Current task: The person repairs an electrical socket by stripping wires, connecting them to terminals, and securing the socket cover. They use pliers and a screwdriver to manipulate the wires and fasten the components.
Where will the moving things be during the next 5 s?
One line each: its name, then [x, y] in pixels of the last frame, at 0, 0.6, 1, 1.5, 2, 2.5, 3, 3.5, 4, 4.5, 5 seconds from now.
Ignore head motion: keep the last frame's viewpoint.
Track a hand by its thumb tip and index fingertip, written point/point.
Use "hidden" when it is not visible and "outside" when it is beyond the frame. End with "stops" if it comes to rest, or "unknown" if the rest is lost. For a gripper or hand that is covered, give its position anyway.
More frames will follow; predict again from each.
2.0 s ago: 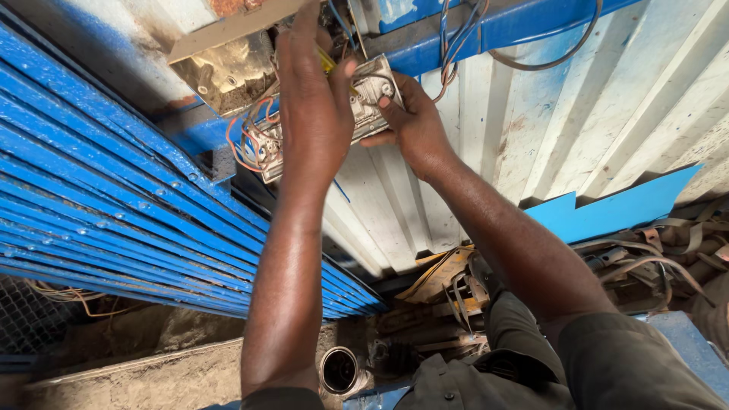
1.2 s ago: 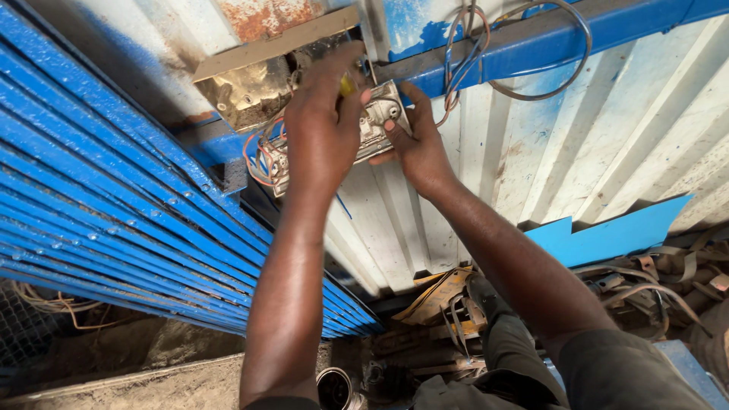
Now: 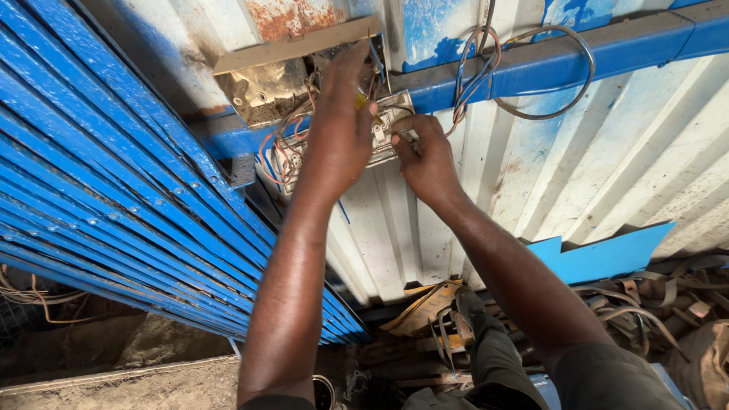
yellow tester screwdriver: [361, 101] [357, 100] [406, 208] [438, 202] [439, 217] hidden hidden hidden hidden [423, 136] hidden
cable with loose red and blue wires: [467, 91] [467, 91] [467, 91] [474, 88] [478, 93] [480, 81] [454, 120] [476, 53] [483, 80] [481, 80] [475, 81]
dark blue wire: [376, 57] [376, 57] [376, 57] [376, 57] [376, 57] [376, 57] [376, 57] [407, 98] [414, 108] [409, 105] [407, 109]
left hand: [377, 105]/[368, 46] [375, 96]/[351, 48] [409, 153]/[409, 138] [431, 127]/[432, 110] [438, 129]/[442, 123] [442, 139]/[444, 129] [436, 135]/[435, 127] [433, 133]/[431, 126] [443, 134]/[443, 127] [438, 137]/[432, 115] [433, 140]/[440, 122]
right hand: [394, 139]/[396, 131] [402, 130]/[402, 129] [413, 124]/[410, 116] [437, 120]/[437, 115] [487, 99]/[485, 105] [454, 143]/[449, 115] [442, 54]/[402, 34] [440, 105]/[445, 97] [457, 125]/[452, 122] [459, 125]/[456, 124] [455, 124]/[464, 124]

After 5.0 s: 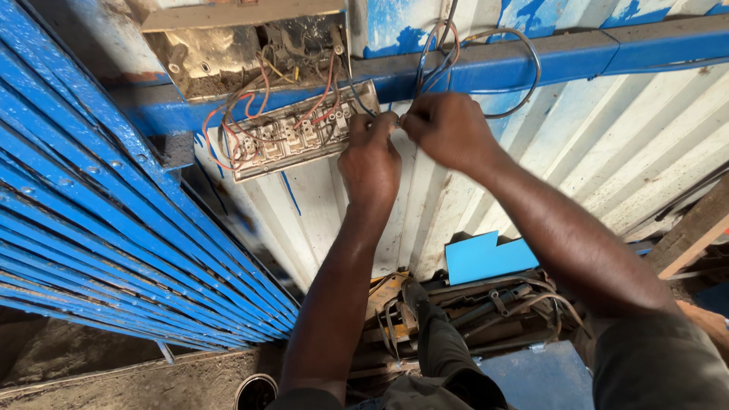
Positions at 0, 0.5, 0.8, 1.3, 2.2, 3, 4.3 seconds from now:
red-handled pliers: hidden hidden hidden hidden outside outside [566, 151]
cable with loose red and blue wires: [431, 77] [433, 76] [436, 70] [437, 73] hidden hidden [481, 64]
dark blue wire: [360, 102] [358, 99] [358, 94] [358, 97] hidden hidden [401, 69]
left hand: [385, 138]/[393, 118] [379, 133]/[392, 117] [382, 134]/[393, 116] [382, 133]/[391, 117] [344, 327]/[339, 322] outside [421, 133]/[400, 107]
right hand: [408, 122]/[416, 123] [409, 139]/[410, 121] [408, 121]/[417, 128] [412, 132]/[418, 124] [382, 338]/[377, 331] outside/[409, 401] [596, 186]/[570, 157]

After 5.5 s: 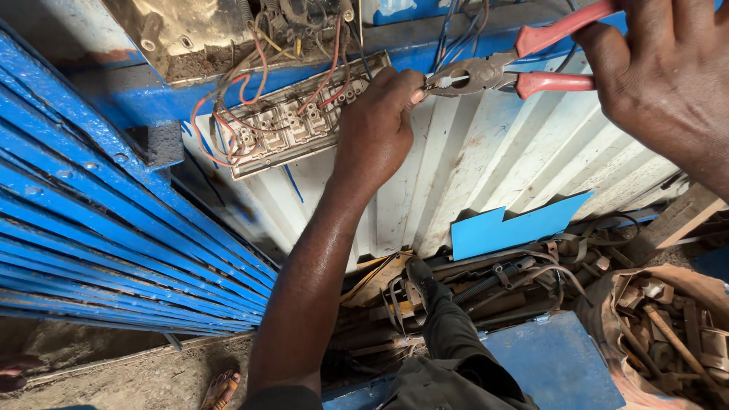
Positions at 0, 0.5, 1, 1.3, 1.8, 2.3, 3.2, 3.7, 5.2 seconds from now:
red-handled pliers: [515, 71] [495, 154] [510, 97] [514, 98] [515, 99] [520, 143] [504, 107] [504, 142] [504, 155]
left hand: [403, 101]/[417, 83] [402, 102]/[431, 81] [413, 104]/[425, 94] [413, 107]/[424, 100] [400, 110]/[425, 95] [401, 106]/[427, 92] [399, 111]/[420, 98] [394, 104]/[417, 102] [386, 109]/[412, 94]
right hand: [620, 54]/[642, 48] [507, 192]/[494, 183] [592, 103]/[583, 76] [589, 104]/[600, 75] [598, 98]/[597, 78] [551, 203]/[516, 183] [576, 116]/[579, 86] [548, 190]/[530, 186] [551, 207]/[517, 200]

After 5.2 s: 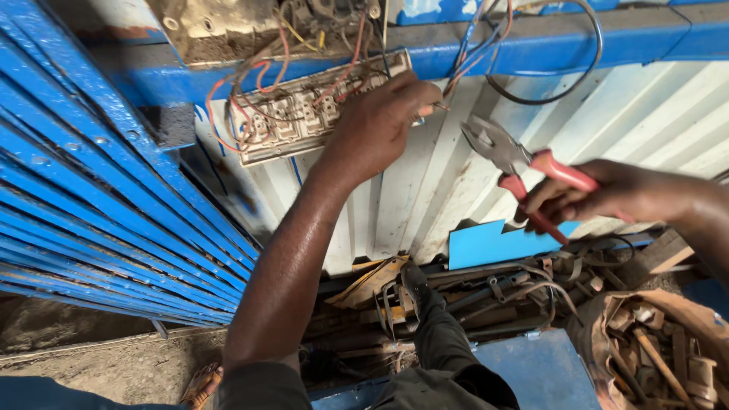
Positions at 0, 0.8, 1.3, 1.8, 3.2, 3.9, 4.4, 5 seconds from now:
white socket and switch panel: [323, 109] [323, 109] [323, 109] [323, 109] [323, 109] [323, 109] [426, 36] [429, 47]
yellow tester screwdriver: hidden hidden hidden outside outside [508, 167] outside outside
red-handled pliers: [522, 169] [526, 120] [517, 163] [400, 300] [331, 384] hidden hidden hidden
cable with loose red and blue wires: [468, 61] [473, 61] [471, 66] hidden hidden outside outside outside
dark blue wire: [385, 61] [386, 68] [390, 67] hidden hidden [447, 5] outside [451, 21]
left hand: [406, 114]/[434, 101] [409, 115]/[438, 98] [416, 116]/[437, 107] [325, 194]/[319, 184] outside [366, 181]/[334, 161] outside outside
right hand: [564, 223]/[530, 213] [610, 140]/[589, 108] [556, 222]/[559, 236] [413, 316]/[411, 312] [382, 301]/[376, 294] [472, 56]/[499, 8] [459, 40]/[460, 10] [484, 24]/[468, 24]

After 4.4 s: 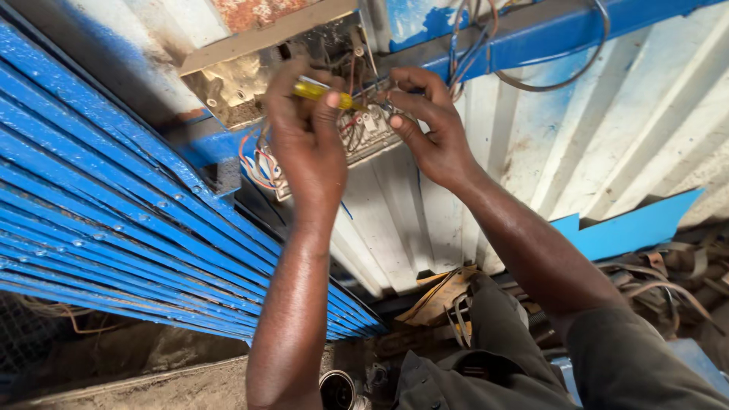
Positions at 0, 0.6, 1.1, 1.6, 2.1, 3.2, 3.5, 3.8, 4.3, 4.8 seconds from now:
white socket and switch panel: [342, 139] [344, 148] [339, 145] [337, 141] [325, 143] [291, 143] [296, 140] [302, 139] [310, 137] [311, 138]
yellow tester screwdriver: [328, 95] [333, 98] [308, 93] [200, 176] [345, 225] [314, 233] [319, 230] [322, 226] [334, 224] [328, 225]
cable with loose red and blue wires: [464, 59] [463, 71] [460, 66] [459, 56] hidden [411, 55] [408, 53] [407, 61] [421, 59] [423, 62]
dark blue wire: [376, 84] [389, 102] [388, 98] [384, 87] [367, 92] [354, 91] [353, 85] [355, 88] stops
left hand: [329, 91]/[298, 64] [361, 95]/[331, 49] [361, 92]/[328, 50] [318, 135]/[292, 122] [336, 150]/[368, 163] [321, 142]/[345, 142] [327, 139]/[349, 146] [332, 138]/[355, 137] [341, 138]/[364, 142] [340, 140]/[364, 143]
right hand: [391, 121]/[385, 98] [407, 106]/[398, 105] [407, 102]/[398, 105] [400, 94]/[396, 83] [375, 92]/[383, 98] [364, 119]/[372, 115] [360, 124]/[371, 122] [359, 130]/[363, 126] [370, 129]/[375, 125] [367, 130]/[372, 127]

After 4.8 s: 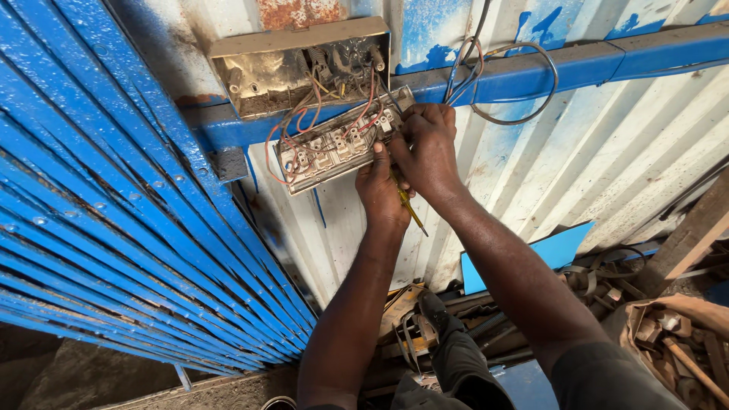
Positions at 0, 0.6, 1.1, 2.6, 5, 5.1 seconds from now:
white socket and switch panel: [347, 140] [346, 142] [349, 142] [346, 139] [328, 161] [345, 154]
yellow tester screwdriver: [409, 206] [407, 209] [407, 207] [399, 206] [416, 326] [369, 265]
cable with loose red and blue wires: [458, 87] [461, 87] [461, 88] [456, 87] [446, 116] [446, 116]
left hand: [376, 144]/[395, 149] [377, 146]/[394, 146] [376, 145]/[394, 148] [370, 141]/[389, 148] [425, 338]/[399, 307] [394, 273]/[366, 250]
right hand: [400, 138]/[405, 135] [399, 130]/[402, 121] [401, 133]/[409, 130] [396, 132]/[407, 117] [389, 151]/[388, 137] [395, 147]/[392, 138]

